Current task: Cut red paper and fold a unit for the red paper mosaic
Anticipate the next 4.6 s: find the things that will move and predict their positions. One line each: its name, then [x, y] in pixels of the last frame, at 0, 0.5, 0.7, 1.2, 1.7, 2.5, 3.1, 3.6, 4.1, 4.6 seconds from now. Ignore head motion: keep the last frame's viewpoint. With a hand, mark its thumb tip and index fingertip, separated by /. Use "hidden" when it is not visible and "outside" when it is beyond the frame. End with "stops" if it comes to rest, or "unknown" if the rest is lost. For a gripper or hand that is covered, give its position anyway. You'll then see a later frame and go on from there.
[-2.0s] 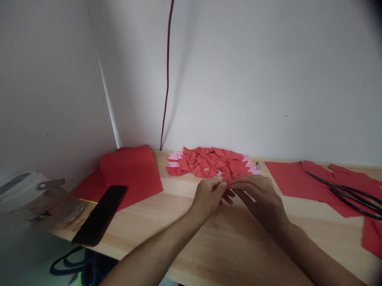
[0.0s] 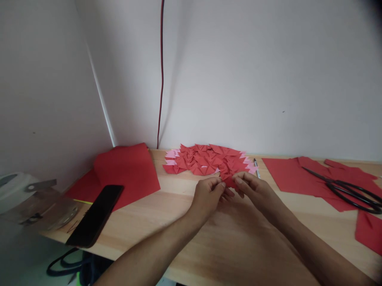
left hand: [226, 184]/[232, 193] [230, 188]/[234, 195] [229, 187]/[232, 195] [230, 189]/[229, 198] [229, 191]/[228, 198] [227, 189]/[226, 198] [226, 189]/[226, 199] [226, 189]/[225, 196] [224, 191]/[224, 201] [228, 190]/[225, 197]
right hand: [235, 178]/[235, 186] [234, 182]/[237, 191] [233, 183]/[235, 192] [232, 184]/[239, 194] [228, 186]/[232, 198] [229, 184]/[234, 196] [229, 183]/[233, 194] [229, 184]/[235, 196] [227, 185]/[234, 197] [229, 185]/[232, 192]

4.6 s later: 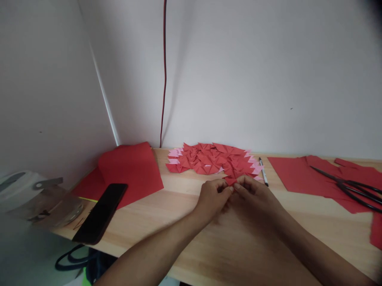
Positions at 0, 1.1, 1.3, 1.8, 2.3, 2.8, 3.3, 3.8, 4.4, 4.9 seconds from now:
left hand: [233, 190]/[230, 197] [232, 191]/[231, 199] [231, 191]/[232, 198] [227, 183]/[232, 189] [233, 186]/[238, 193] [236, 190]/[240, 197] [237, 188]/[244, 195] [238, 187]/[242, 194] [235, 185]/[239, 191] [235, 188]/[238, 192]
right hand: [233, 184]/[237, 191] [233, 186]/[235, 192] [234, 184]/[238, 192] [238, 186]/[233, 180] [237, 184]/[237, 184] [237, 182]/[240, 187] [236, 182]/[240, 187] [236, 181]/[240, 183] [235, 182]/[237, 186] [234, 181]/[237, 182]

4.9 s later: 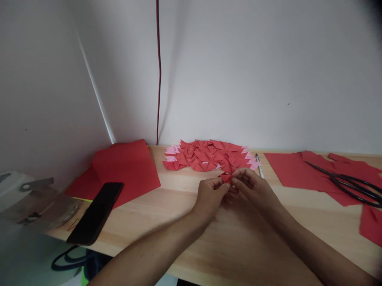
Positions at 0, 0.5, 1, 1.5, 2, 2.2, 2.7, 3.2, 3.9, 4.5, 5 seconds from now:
left hand: [232, 184]/[235, 188] [229, 183]/[232, 190] [231, 184]/[233, 188] [231, 182]/[230, 190] [232, 185]/[231, 191] [232, 185]/[231, 192] [231, 187]/[228, 194] [228, 185]/[227, 194] [229, 188]/[228, 198] [228, 186]/[224, 191] [227, 189]/[224, 192]
right hand: [231, 178]/[234, 178] [228, 180]/[234, 185] [229, 180]/[234, 187] [229, 180]/[235, 189] [232, 179]/[237, 188] [230, 180]/[236, 189] [231, 179]/[237, 190] [231, 179]/[236, 190] [230, 181]/[238, 192] [231, 180]/[237, 192] [231, 188]/[233, 193]

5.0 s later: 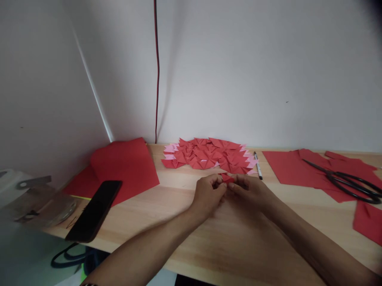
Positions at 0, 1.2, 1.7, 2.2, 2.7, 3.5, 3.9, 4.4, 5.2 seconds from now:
left hand: [225, 186]/[222, 190] [225, 185]/[226, 186] [227, 179]/[226, 176] [228, 179]/[226, 174] [228, 179]/[228, 177] [223, 179]/[225, 179] [223, 179]/[227, 179] [226, 176]/[227, 180] [225, 179]/[231, 178]
right hand: [229, 185]/[231, 191] [227, 184]/[230, 189] [228, 179]/[233, 178] [229, 176]/[234, 176] [230, 178]/[230, 179] [235, 182]/[227, 179] [235, 183]/[227, 181] [234, 183]/[226, 182] [228, 180]/[231, 185]

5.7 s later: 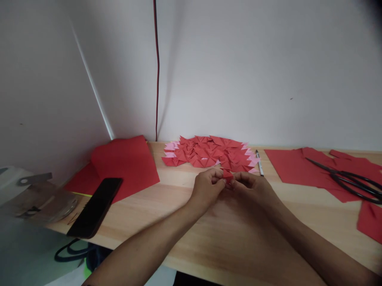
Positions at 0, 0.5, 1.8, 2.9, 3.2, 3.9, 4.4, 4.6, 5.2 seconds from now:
left hand: [226, 182]/[229, 181] [227, 182]/[228, 182] [228, 181]/[228, 182] [229, 179]/[227, 179] [228, 177]/[225, 178] [225, 172]/[221, 173] [230, 177]/[226, 177] [227, 172]/[222, 170] [232, 179]/[229, 181]
right hand: [232, 182]/[232, 187] [231, 182]/[232, 187] [232, 181]/[234, 186] [230, 182]/[233, 188] [231, 181]/[234, 187] [232, 178]/[229, 179] [233, 177]/[234, 181] [234, 175]/[236, 179] [234, 173]/[234, 178]

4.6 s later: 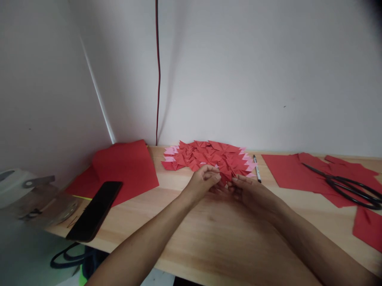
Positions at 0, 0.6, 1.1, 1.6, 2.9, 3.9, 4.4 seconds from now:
small folded red paper piece: [226, 179] [227, 177] [230, 177] [229, 179] [221, 182] stops
left hand: [224, 176]/[220, 174] [228, 183]/[226, 185] [215, 173]/[212, 175] [224, 177]/[217, 168] [215, 183]/[213, 180] [203, 183]/[205, 181] [207, 179]/[206, 176]
right hand: [231, 179]/[233, 183] [231, 178]/[231, 182] [232, 177]/[234, 180] [229, 179]/[230, 182] [238, 182]/[238, 185] [241, 188]/[244, 191] [241, 185]/[245, 189]

